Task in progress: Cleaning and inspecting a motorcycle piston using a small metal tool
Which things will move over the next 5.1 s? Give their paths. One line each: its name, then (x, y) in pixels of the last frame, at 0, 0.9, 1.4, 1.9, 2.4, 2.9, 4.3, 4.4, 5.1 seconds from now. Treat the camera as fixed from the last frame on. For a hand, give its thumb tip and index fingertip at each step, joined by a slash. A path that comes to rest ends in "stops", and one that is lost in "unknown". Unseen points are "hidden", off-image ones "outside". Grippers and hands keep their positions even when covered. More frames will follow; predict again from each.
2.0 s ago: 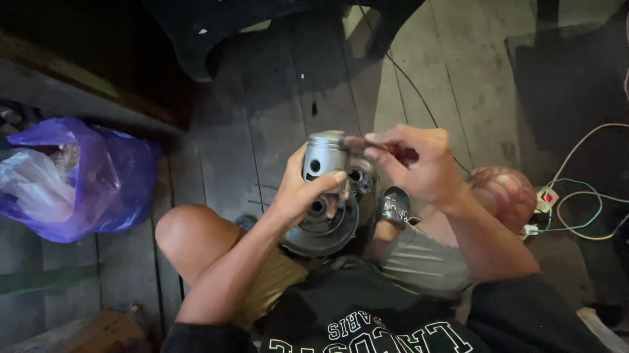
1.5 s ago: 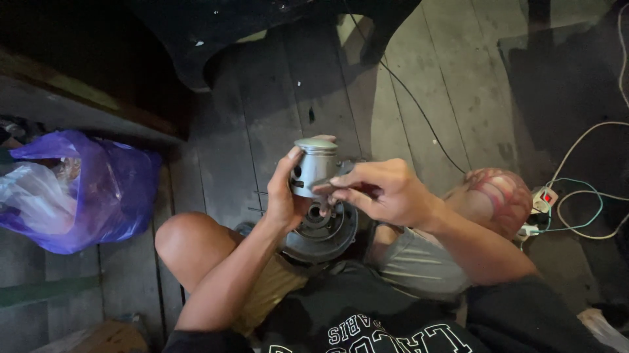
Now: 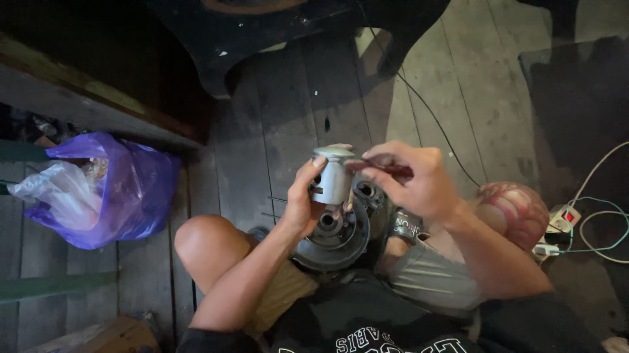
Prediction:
silver motorcycle piston: (331, 175) (333, 174) (332, 172) (338, 173) (338, 174) (344, 178) (341, 176) (344, 178) (335, 183)
small metal tool with dark red handle: (379, 167) (358, 201) (378, 162) (383, 174) (387, 176) (381, 182) (388, 178) stops
left hand: (322, 160)/(347, 148) (322, 154)/(343, 146) (324, 156)/(350, 147) (357, 182)/(356, 150) (359, 199)/(351, 152) (362, 206)/(358, 155) (357, 202)/(362, 157) (363, 202)/(360, 156) (339, 199)/(357, 160)
right hand: (366, 173)/(366, 160) (350, 207)/(352, 197) (372, 170)/(376, 168) (368, 178)/(365, 145) (370, 179)/(359, 154) (368, 189)/(354, 157) (369, 178)/(356, 155) (367, 180)/(353, 153) (372, 176)/(349, 153)

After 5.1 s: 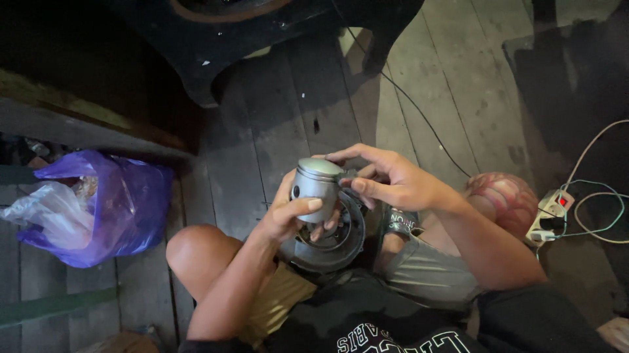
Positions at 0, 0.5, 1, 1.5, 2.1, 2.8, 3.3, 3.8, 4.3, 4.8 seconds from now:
silver motorcycle piston: (316, 187) (325, 182) (319, 195) (324, 180) (323, 179) (350, 189) (327, 180) (327, 183) (324, 179) (318, 180)
small metal tool with dark red handle: (366, 179) (351, 184) (365, 188) (354, 182) (350, 191) (364, 164) (363, 169) (361, 168) (362, 171) (363, 166)
left hand: (320, 204)/(337, 163) (340, 207)/(327, 157) (324, 219)/(342, 176) (342, 201)/(332, 158) (342, 190)/(324, 160) (352, 216)/(341, 168) (349, 201)/(334, 155) (348, 196)/(330, 161) stops
right hand: (352, 179)/(329, 157) (338, 187)/(325, 159) (351, 190)/(333, 167) (340, 184)/(327, 158) (334, 195)/(328, 167) (350, 155)/(359, 165) (350, 166)/(341, 154) (346, 170)/(344, 165) (345, 176)/(339, 173) (345, 166)/(340, 157)

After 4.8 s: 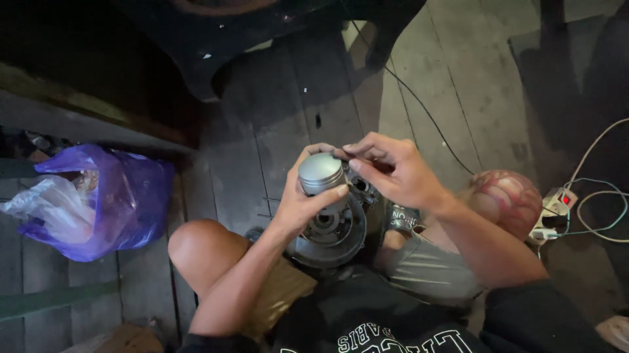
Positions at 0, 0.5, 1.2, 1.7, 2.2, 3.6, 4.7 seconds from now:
silver motorcycle piston: (321, 176) (334, 183) stops
small metal tool with dark red handle: (368, 162) (365, 167) (363, 182) (364, 174) (367, 170) (363, 188) (366, 178)
right hand: (350, 161)/(344, 152) (349, 169)/(342, 164) (347, 188)/(344, 186) (355, 179)/(348, 169) (357, 174)/(351, 166) (350, 194)/(344, 189) (356, 180)/(348, 173)

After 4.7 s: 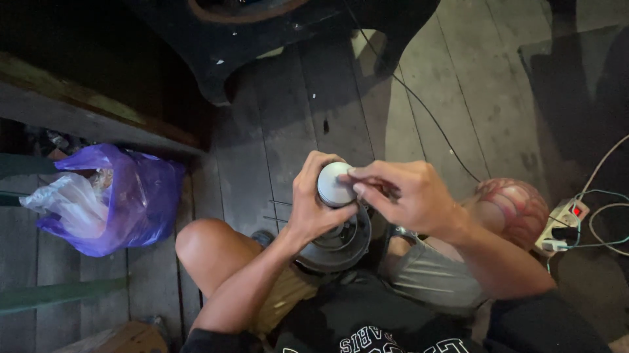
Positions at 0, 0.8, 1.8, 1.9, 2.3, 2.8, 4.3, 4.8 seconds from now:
right hand: (359, 184)/(352, 177) (355, 193)/(349, 187) (363, 175)/(353, 169) (358, 185)/(351, 179) (361, 175)/(355, 168) (362, 174)/(356, 169) (356, 194)/(349, 186) (351, 198)/(345, 191)

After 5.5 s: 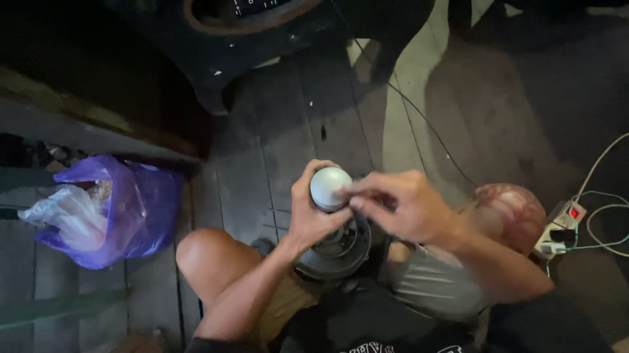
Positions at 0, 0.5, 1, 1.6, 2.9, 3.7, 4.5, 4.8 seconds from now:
silver motorcycle piston: (330, 189) (333, 189) (332, 187) (333, 186) (335, 185) (323, 170) (327, 175) (320, 175)
small metal tool with dark red handle: (369, 195) (369, 182) (370, 181) (366, 199) (364, 185) (369, 175) stops
left hand: (355, 203)/(338, 171) (356, 199)/(340, 171) (352, 198)/(338, 169) (357, 200)/(335, 169) (351, 202)/(348, 171) (337, 183)/(322, 154) (339, 185)/(326, 159) (323, 180)/(315, 157)
right hand: (351, 204)/(346, 196) (357, 185)/(351, 179) (357, 188)/(351, 176) (351, 204)/(347, 198) (347, 190)/(339, 169) (353, 176)/(349, 158) (344, 177)/(339, 156) (348, 174)/(344, 155)

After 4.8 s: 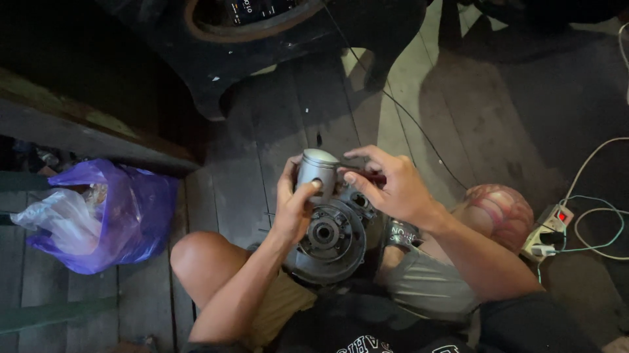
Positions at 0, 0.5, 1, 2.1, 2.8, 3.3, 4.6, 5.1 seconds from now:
silver motorcycle piston: (316, 176) (332, 185) (325, 182) (332, 187) (328, 188) (329, 189) (329, 185) (330, 182)
small metal tool with dark red handle: (364, 175) (365, 179) (365, 176) (367, 182) (370, 177) (368, 188) (356, 189) (350, 187)
left hand: (320, 181)/(312, 159) (338, 196)/(336, 170) (332, 190)/(321, 160) (331, 199)/(333, 169) (318, 195)/(327, 174) (348, 213)/(340, 168) (345, 205)/(327, 161) (339, 203)/(319, 159)
right hand: (344, 175)/(340, 156) (345, 182)/(350, 148) (349, 182)/(355, 143) (346, 184)/(358, 170) (347, 182)/(357, 172) (343, 193)/(338, 170) (336, 198)/(334, 168) (331, 192)/(335, 166)

